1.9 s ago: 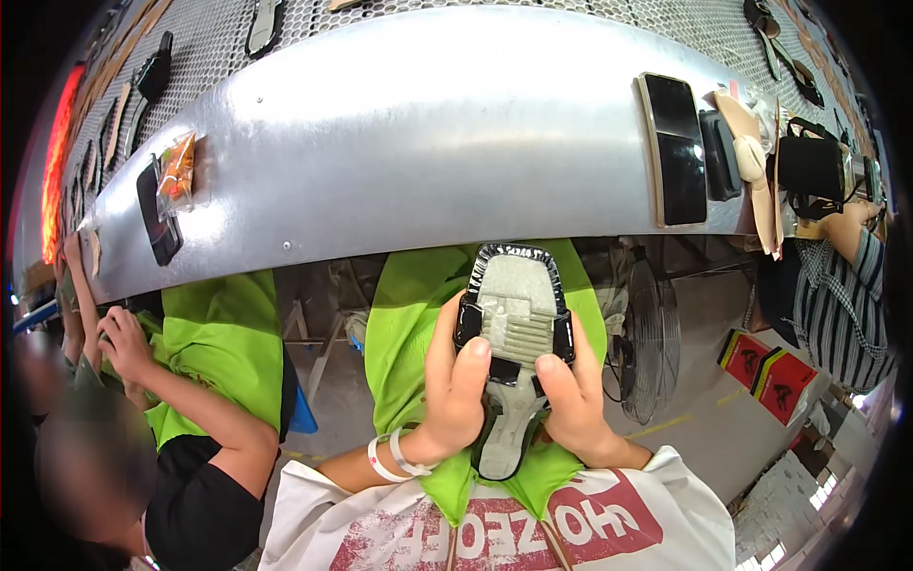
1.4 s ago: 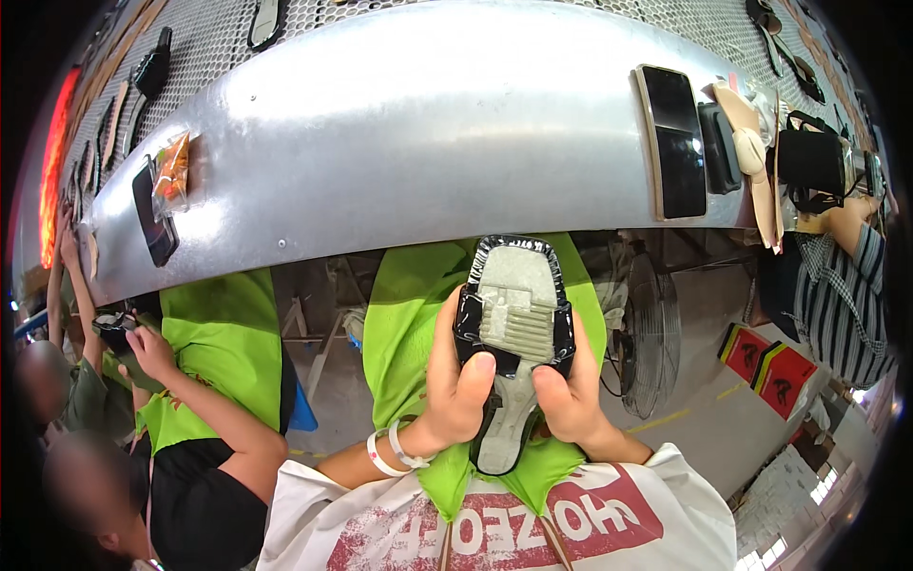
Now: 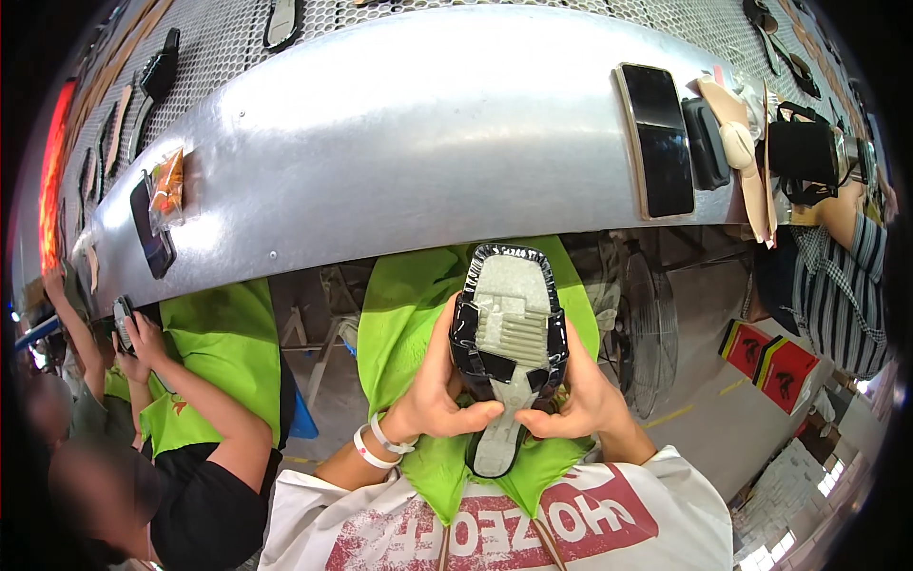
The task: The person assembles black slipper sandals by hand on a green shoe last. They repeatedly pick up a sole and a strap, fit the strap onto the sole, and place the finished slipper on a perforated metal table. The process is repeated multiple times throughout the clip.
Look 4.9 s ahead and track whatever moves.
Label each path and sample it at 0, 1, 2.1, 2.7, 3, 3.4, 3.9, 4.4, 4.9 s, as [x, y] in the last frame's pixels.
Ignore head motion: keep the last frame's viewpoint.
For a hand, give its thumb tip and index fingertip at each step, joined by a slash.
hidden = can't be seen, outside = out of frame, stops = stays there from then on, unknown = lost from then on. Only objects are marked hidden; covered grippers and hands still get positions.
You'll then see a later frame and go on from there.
green shoe last: [478, 397] [483, 403] [408, 246] [310, 111] [304, 106] [282, 114] [268, 124] [258, 126] [245, 131]
black slipper sandal: [508, 354] [523, 349] [736, 17] [727, 9] stops
black and grey sole: [282, 20] [282, 20] [282, 20] [282, 20] [282, 20] [282, 20] [282, 20] [282, 20] outside
black buckled strap with tan lining: [313, 9] [313, 9] [313, 9] [313, 9] outside outside hidden hidden outside
left hand: [500, 413]/[464, 293] [466, 361]/[508, 310] [417, 349]/[364, 284] [314, 167]/[274, 133] [310, 166]/[270, 132] [294, 170]/[256, 137] [278, 175]/[243, 144] [264, 180]/[232, 149] [253, 182]/[220, 155]
right hand: [517, 423]/[533, 302] [562, 382]/[542, 292] unknown

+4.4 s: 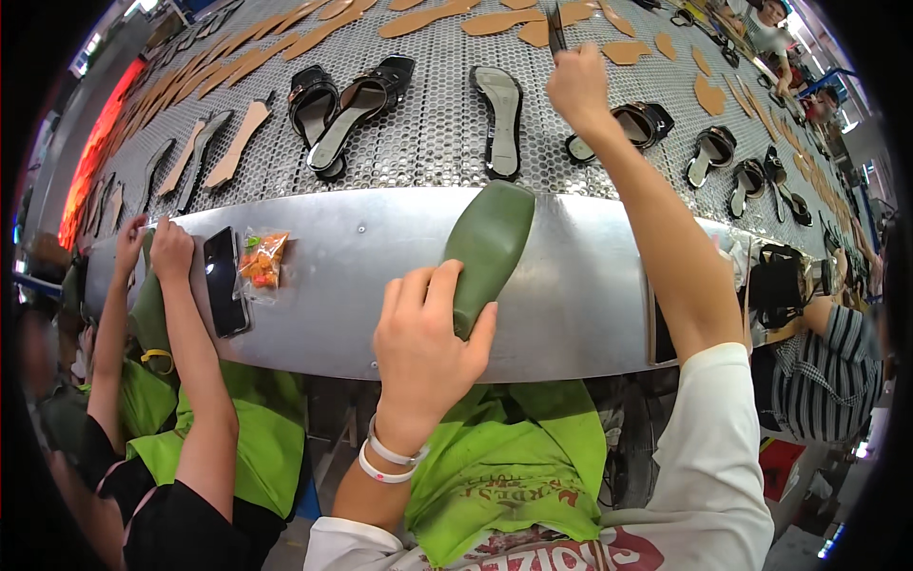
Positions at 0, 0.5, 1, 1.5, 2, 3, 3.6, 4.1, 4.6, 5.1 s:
green shoe last: [485, 260] [472, 259] [440, 291] [440, 291] [498, 366] [458, 454] [440, 443] [440, 461] [431, 461] [386, 513]
black and grey sole: [499, 121] [499, 92] [618, 363] [576, 388] [556, 346] [467, 369] [443, 369] [438, 371] [429, 372] [388, 467]
black buckled strap with tan lining: [556, 31] [534, 73] [516, 365] [343, 394] [433, 442] [433, 417] [438, 455] [441, 437] [431, 436] [413, 514]
left hand: [482, 308]/[458, 270] [469, 306]/[441, 269] [518, 460]/[516, 364] [375, 378]/[329, 337] [477, 448]/[442, 407] [422, 439]/[412, 411] [396, 440]/[386, 436] [395, 402]/[402, 405] [389, 402]/[398, 407] [347, 435]/[364, 447]
right hand: [548, 64]/[554, 56] [500, 122]/[528, 109] [573, 431]/[548, 394] [570, 414]/[534, 385] [554, 382]/[502, 349] [465, 461]/[488, 421] [506, 439]/[508, 433] [485, 402]/[479, 397] [473, 401]/[465, 400] [422, 479]/[424, 478]

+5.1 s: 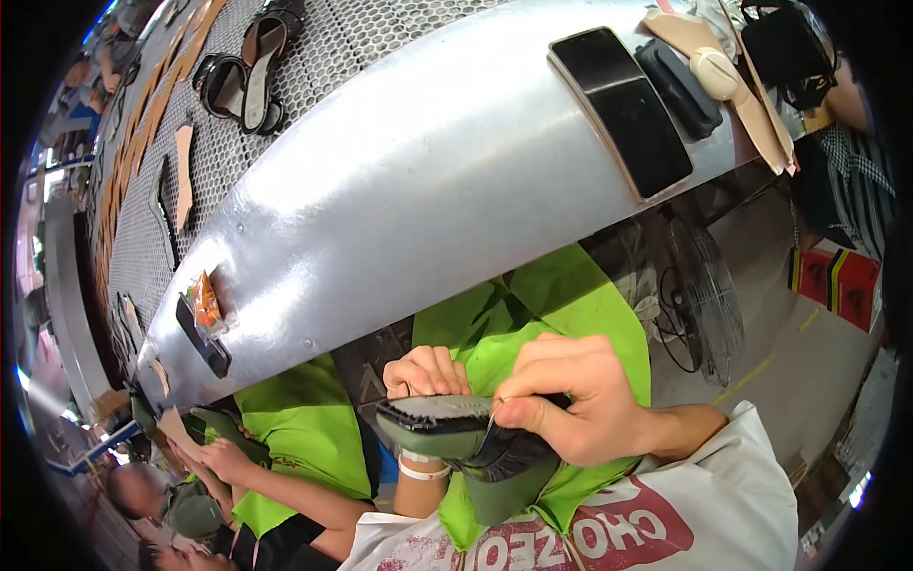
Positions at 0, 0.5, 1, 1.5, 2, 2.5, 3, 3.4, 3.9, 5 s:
green shoe last: [478, 464] [478, 465] [517, 449] [512, 461] [514, 458] [525, 444] [543, 437] [560, 455] [486, 393] [473, 446]
black and grey sole: [449, 411] [451, 413] [492, 363] [480, 392] [474, 383] [488, 375] [505, 366] [532, 402] [445, 353] [456, 408]
black buckled strap with tan lining: [509, 454] [517, 452] [507, 422] [494, 435] [508, 427] [515, 405] [535, 388] [576, 412] [516, 392] [429, 412]
left hand: [403, 385]/[430, 390] [414, 380]/[452, 387] [472, 384]/[463, 385] [482, 404]/[486, 407] [495, 414]/[484, 383] [484, 437]/[494, 387] [507, 408]/[514, 418] [549, 422]/[543, 418] [513, 464]/[500, 387] [435, 455]/[453, 363]
right hand: [499, 409]/[502, 406] [487, 433]/[502, 411] [551, 379]/[540, 334] [509, 408]/[533, 358] [516, 386]/[498, 323] [563, 383]/[503, 337] [589, 360]/[545, 325] [635, 383]/[609, 354] [421, 417]/[398, 331] [493, 450]/[483, 397]

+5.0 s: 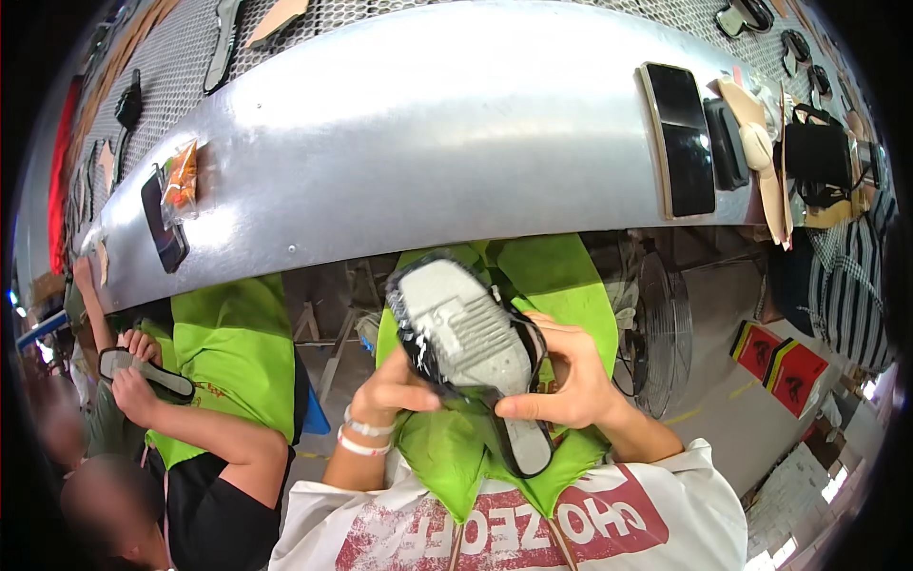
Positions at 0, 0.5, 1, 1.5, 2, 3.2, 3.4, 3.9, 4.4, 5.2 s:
green shoe last: [464, 405] [469, 419] [478, 408] [478, 411] [477, 409] [487, 390] [485, 393] [490, 397] [519, 340] [399, 279]
black and grey sole: [474, 357] [498, 351] [520, 353] [521, 354] [515, 351] [519, 351] [518, 353] [533, 355] [555, 300] outside
black buckled strap with tan lining: [425, 360] [491, 377] [514, 366] [513, 369] [509, 359] [508, 360] [507, 364] [516, 377] [529, 322] hidden
left hand: [424, 409]/[451, 314] [435, 335]/[466, 293] [481, 345]/[477, 289] [493, 367]/[474, 290] [496, 377]/[462, 287] [511, 405]/[471, 287] [513, 410]/[473, 291] [519, 431]/[487, 292] [539, 393]/[539, 320] [440, 330]/[375, 272]
right hand: [494, 411]/[491, 353] [540, 338]/[510, 290] [544, 350]/[528, 302] [535, 374]/[534, 301] [532, 389]/[528, 294] [539, 407]/[536, 298] [533, 416]/[535, 298] [572, 322]/[568, 308] [616, 368]/[576, 245] unknown

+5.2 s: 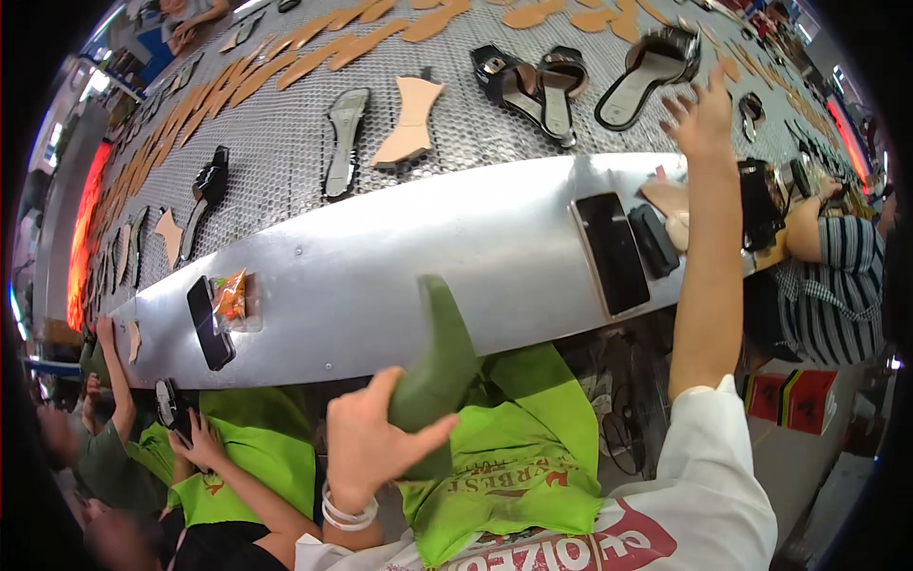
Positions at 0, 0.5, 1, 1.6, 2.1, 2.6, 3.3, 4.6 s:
green shoe last: [432, 374] [369, 274] [369, 274] [369, 274] [369, 274] [424, 422] [418, 461] [423, 461]
black and grey sole: [645, 83] [621, 116] stops
black buckled strap with tan lining: [666, 51] [654, 113] stops
black and grey sole: [344, 140] [344, 140] [347, 112] [470, 263] [459, 327] [435, 341] [399, 364] [404, 368]
black buckled strap with tan lining: [409, 121] [409, 121] [394, 105] [273, 249] [337, 314] [361, 424] [409, 432] [407, 433]
left hand: [453, 417]/[406, 380] [392, 231]/[362, 202] [402, 136]/[371, 126] [355, 273]/[356, 223] [357, 358]/[325, 351] [404, 439]/[393, 412] [415, 475]/[382, 424] [371, 411]/[379, 411]
right hand: [720, 72]/[676, 73] [516, 290]/[499, 313] [469, 314]/[478, 327] [474, 281]/[436, 276] [477, 338]/[448, 316] [454, 428]/[423, 415] [459, 420]/[446, 406] [455, 396]/[453, 390]

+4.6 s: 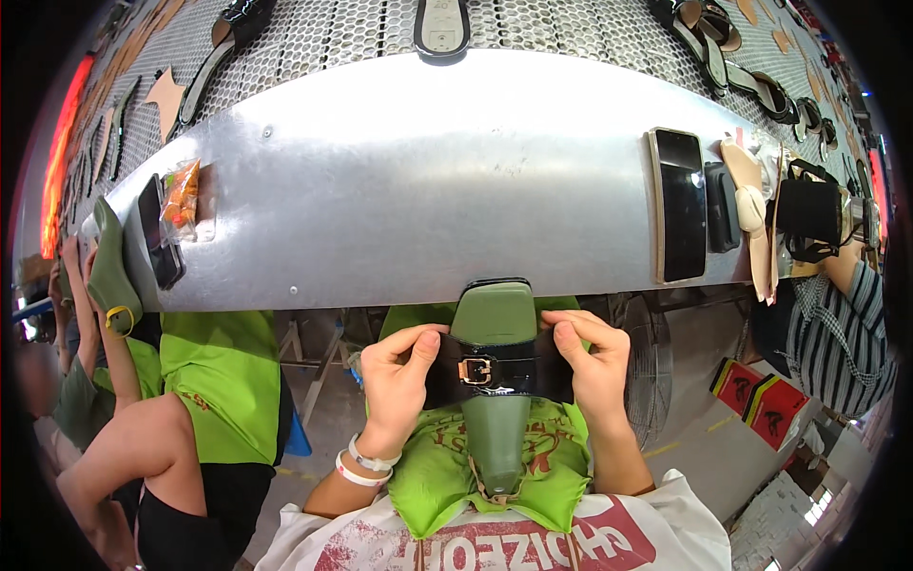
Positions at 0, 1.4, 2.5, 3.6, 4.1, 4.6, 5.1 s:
green shoe last: [496, 400] [453, 459] [514, 475] [521, 452] [519, 453] [435, 442] [431, 460]
black and grey sole: [496, 281] [464, 406] [536, 404] [534, 377] [548, 381] [400, 364] [395, 393]
black buckled strap with tan lining: [495, 370] [502, 457] [495, 448] [523, 405] [521, 418] [450, 408] [415, 430]
left hand: [436, 333]/[441, 331] [423, 361]/[442, 380] [510, 423]/[497, 405] [488, 412]/[484, 422] [475, 419]/[486, 411] [448, 471]/[468, 382] [416, 489]/[442, 396]
right hand: [553, 325]/[546, 316] [485, 464]/[513, 425] [547, 422]/[548, 379] [588, 393]/[562, 360] [555, 416]/[541, 370] [497, 393]/[495, 342] [453, 431]/[461, 411]

